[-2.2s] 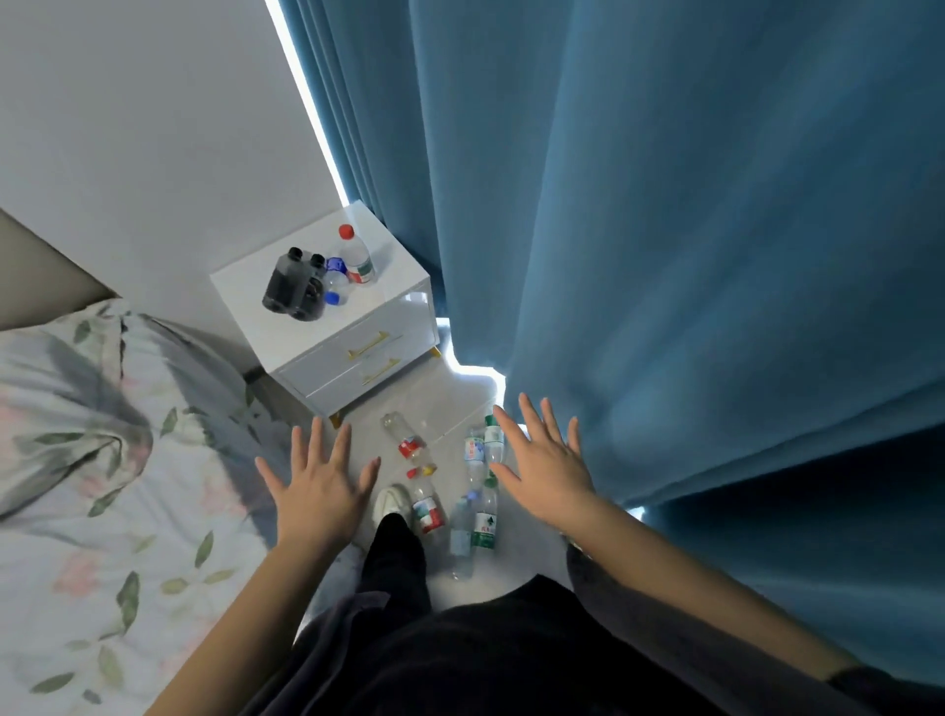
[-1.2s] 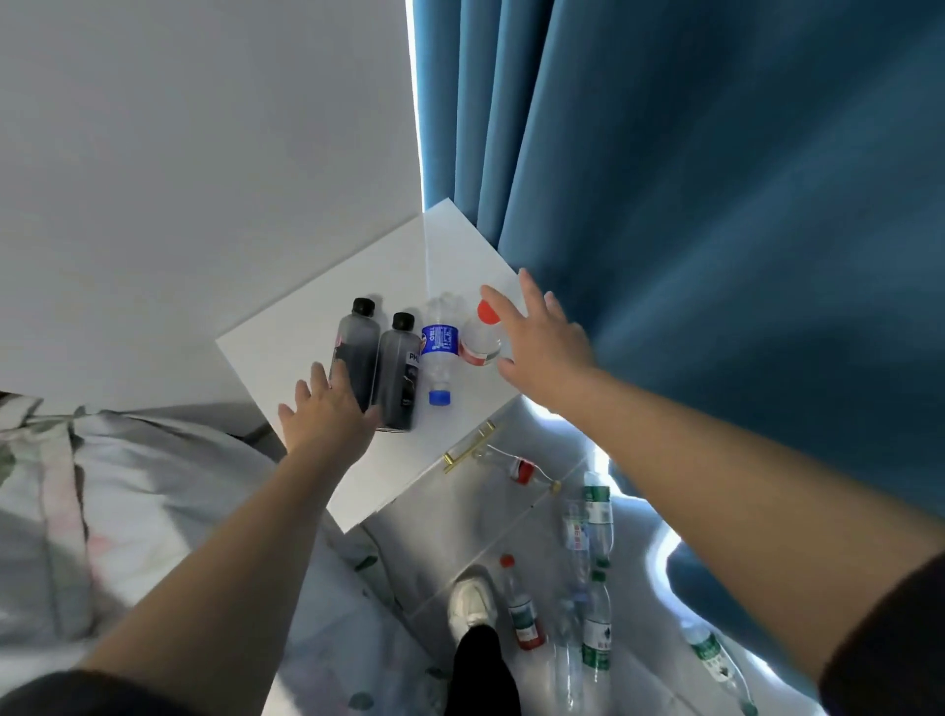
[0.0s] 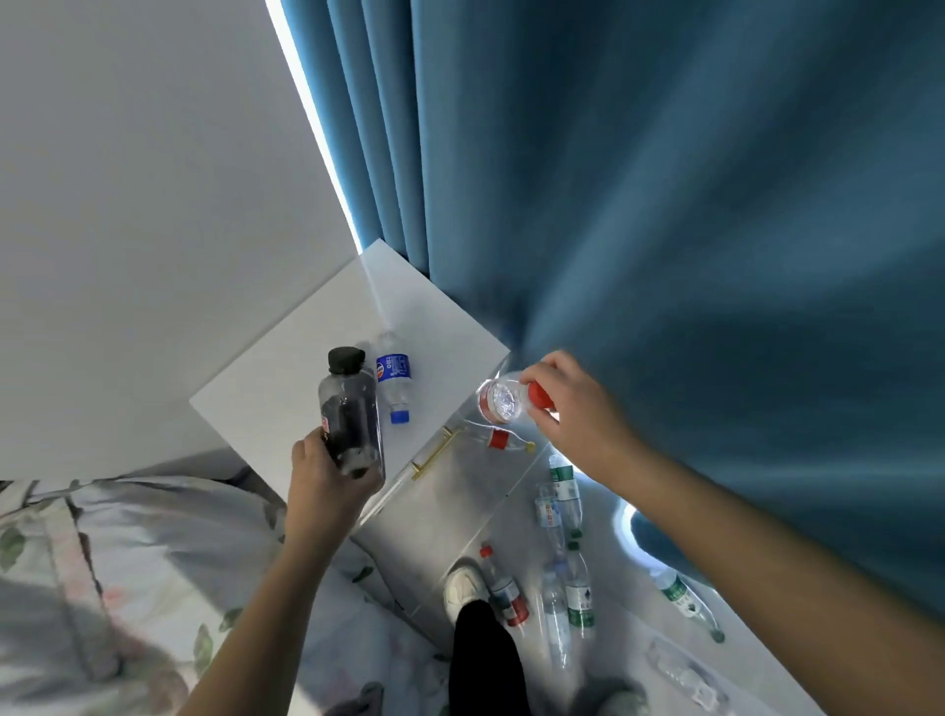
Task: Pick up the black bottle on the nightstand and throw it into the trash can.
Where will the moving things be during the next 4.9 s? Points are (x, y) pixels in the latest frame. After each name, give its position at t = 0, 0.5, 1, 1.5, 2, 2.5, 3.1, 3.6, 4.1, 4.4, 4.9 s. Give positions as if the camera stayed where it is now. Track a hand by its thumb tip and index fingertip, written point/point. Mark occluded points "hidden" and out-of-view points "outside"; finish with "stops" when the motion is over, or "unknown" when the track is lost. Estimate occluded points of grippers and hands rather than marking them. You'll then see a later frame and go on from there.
black bottle: (350, 413) (811, 594) outside outside outside outside outside outside outside hidden hidden
red-capped water bottle: (509, 399) outside hidden hidden hidden outside outside outside stops
left hand: (378, 472)/(344, 447) (816, 679)/(799, 604) outside outside outside outside outside outside outside outside outside
right hand: (530, 399)/(523, 386) outside outside unknown

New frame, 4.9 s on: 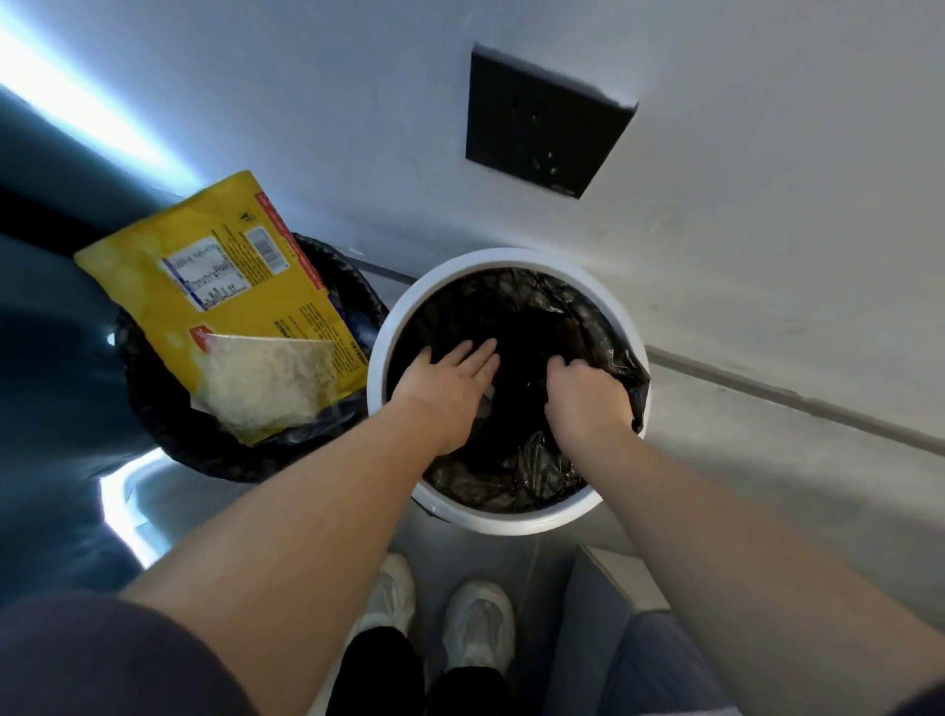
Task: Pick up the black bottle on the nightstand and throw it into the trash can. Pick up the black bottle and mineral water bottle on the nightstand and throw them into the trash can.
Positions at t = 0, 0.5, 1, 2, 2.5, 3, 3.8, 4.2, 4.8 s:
left hand: (467, 408)/(495, 345) (378, 667)/(380, 469) unknown
right hand: (562, 399)/(562, 369) (588, 670)/(593, 491) unknown

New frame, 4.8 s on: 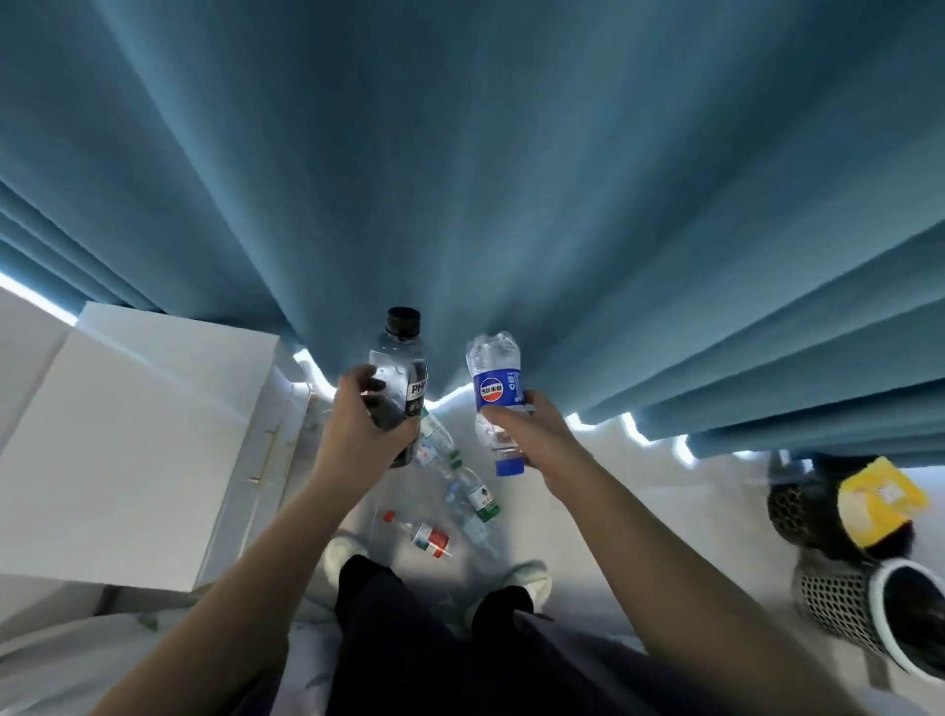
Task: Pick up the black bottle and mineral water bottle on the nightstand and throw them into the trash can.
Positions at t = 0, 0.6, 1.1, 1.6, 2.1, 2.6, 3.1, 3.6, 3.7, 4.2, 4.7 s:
black bottle: (397, 387) (794, 475) outside outside outside outside hidden hidden hidden hidden hidden
blue-label Pepsi bottle: (499, 400) (884, 544) outside outside outside (926, 639) (862, 630) (870, 630) stops
left hand: (416, 423)/(379, 378) (790, 512)/(771, 456) outside outside outside outside (873, 587)/(884, 603) (878, 597)/(872, 594) (894, 603)/(889, 597) (928, 580)/(919, 563) (796, 550)/(773, 524)
right hand: (480, 411)/(501, 395) (878, 550)/(881, 544) outside outside outside (939, 635)/(936, 647) (877, 636)/(873, 629) (885, 638)/(882, 631) (895, 637)/(894, 630) outside (843, 559)/(838, 532)

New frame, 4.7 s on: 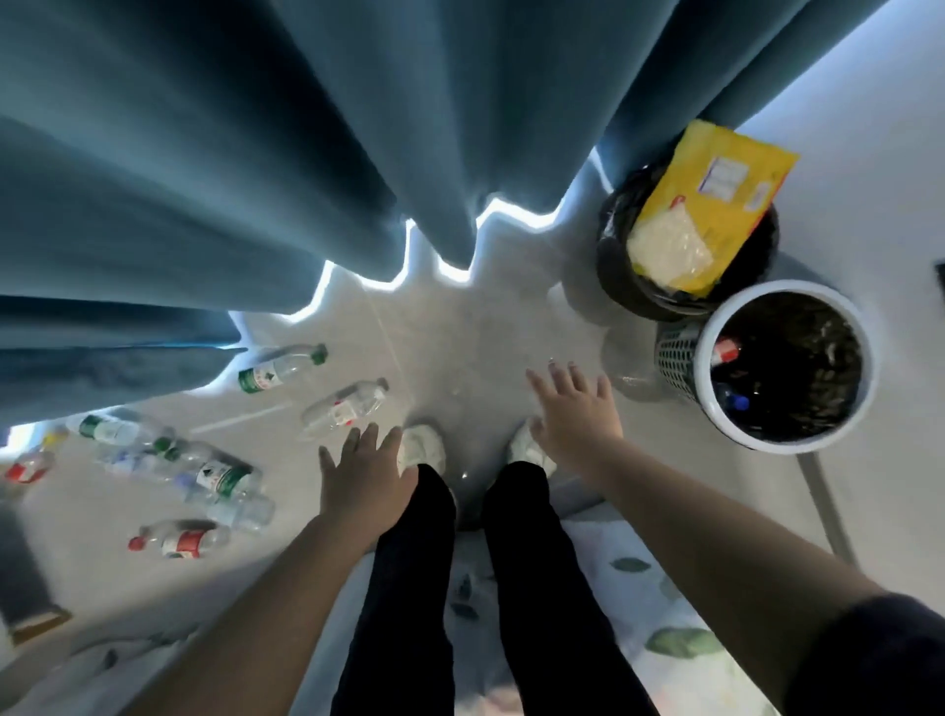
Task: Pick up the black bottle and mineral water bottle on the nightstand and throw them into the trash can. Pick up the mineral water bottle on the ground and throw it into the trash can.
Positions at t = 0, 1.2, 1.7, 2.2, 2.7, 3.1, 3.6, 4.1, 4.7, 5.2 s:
green-capped water bottle: (281, 369) (286, 368) (270, 408) (320, 377) (597, 385) (761, 387) (753, 370) (756, 355) stops
white-capped bottle with red and white label: (344, 409) (332, 417) (349, 422) (390, 368) (703, 349) (863, 396) (820, 354) (800, 351) stops
left hand: (413, 459)/(396, 420) (283, 390)/(275, 354) (269, 424)/(265, 389) (315, 404)/(315, 350) (562, 391)/(615, 358) (731, 369)/(804, 376) (728, 357)/(779, 374) (745, 423)/(752, 372) (725, 388)/(751, 359) (751, 382)/(758, 321)
right hand: (528, 413)/(529, 362) (358, 420)/(336, 389) (371, 435)/(370, 403) (399, 397)/(429, 380) (683, 357)/(701, 353) (834, 402)/(854, 399) (792, 362)/(811, 363) (760, 377)/(763, 373) (757, 402)/(768, 385) (779, 401)/(814, 362)

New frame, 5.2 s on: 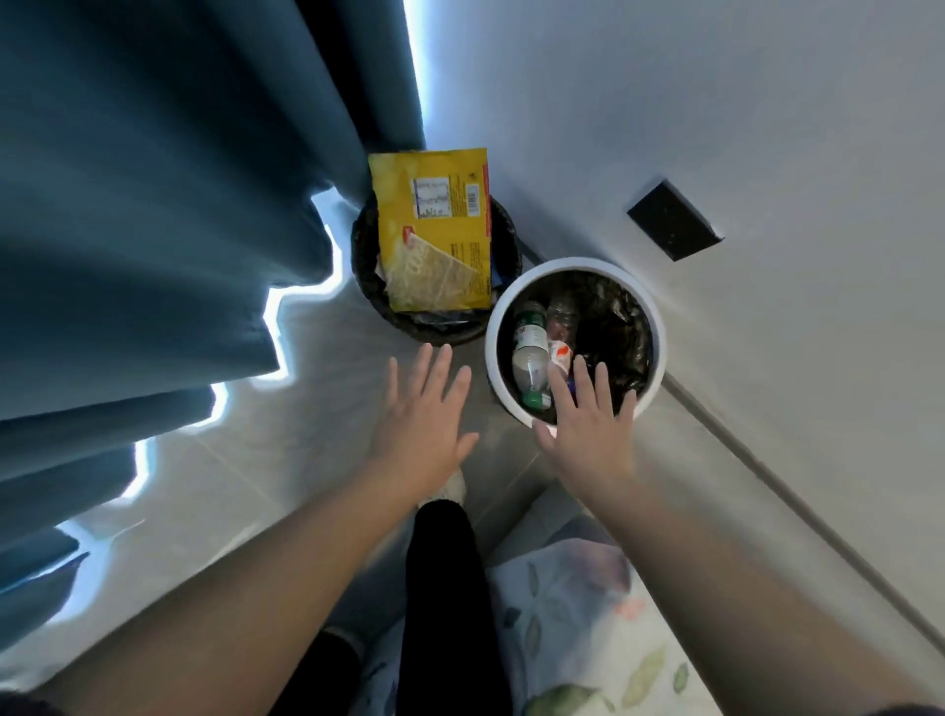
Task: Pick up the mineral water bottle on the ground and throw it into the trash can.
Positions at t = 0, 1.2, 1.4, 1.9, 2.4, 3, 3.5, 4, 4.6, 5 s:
red-capped water bottle: hidden (220, 658) (220, 658) (220, 658) (220, 658) outside outside (189, 703) outside outside
green-capped water bottle: (81, 701) (81, 701) (81, 701) (81, 701) (100, 705) (68, 684) (77, 678) (70, 684) outside hidden
left hand: (481, 422)/(468, 354) outside outside outside outside outside outside outside outside unknown
right hand: (535, 415)/(554, 359) outside outside outside outside/(76, 680) (52, 708)/(45, 675) (65, 699)/(54, 672) (59, 710)/(52, 678) outside unknown

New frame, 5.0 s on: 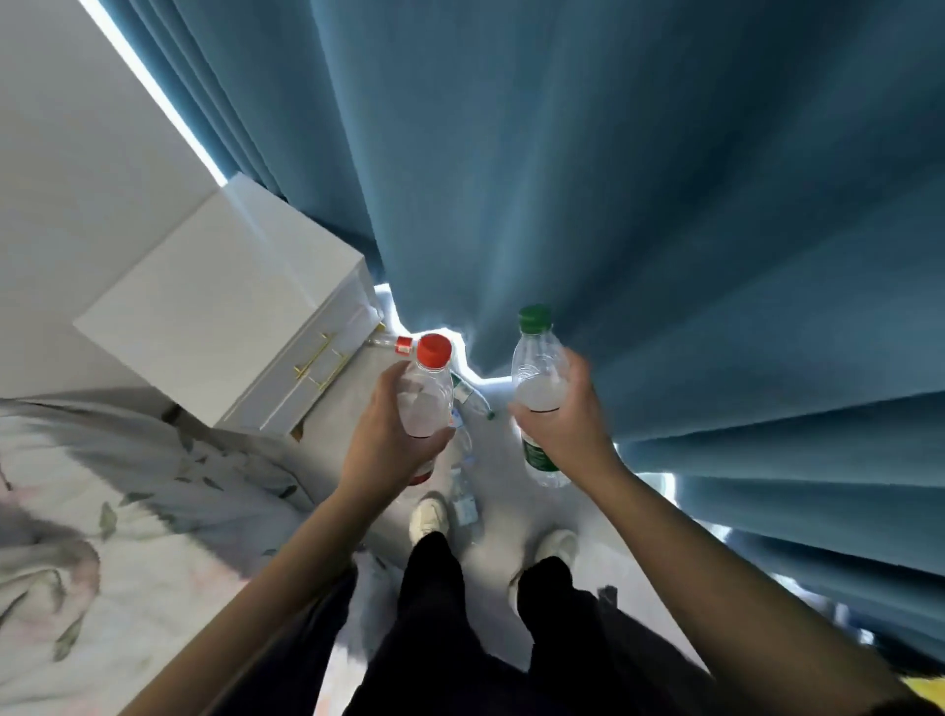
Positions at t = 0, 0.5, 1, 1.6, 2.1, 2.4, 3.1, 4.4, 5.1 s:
red-capped water bottle: (425, 404) (592, 413) (858, 547) outside outside outside outside outside outside
green-capped water bottle: (542, 399) (907, 594) outside outside outside outside outside outside hidden
left hand: (457, 433)/(410, 366) (748, 552)/(733, 461) outside outside outside outside outside outside outside
right hand: (512, 405)/(552, 350) (838, 586)/(944, 539) outside outside outside outside outside outside outside

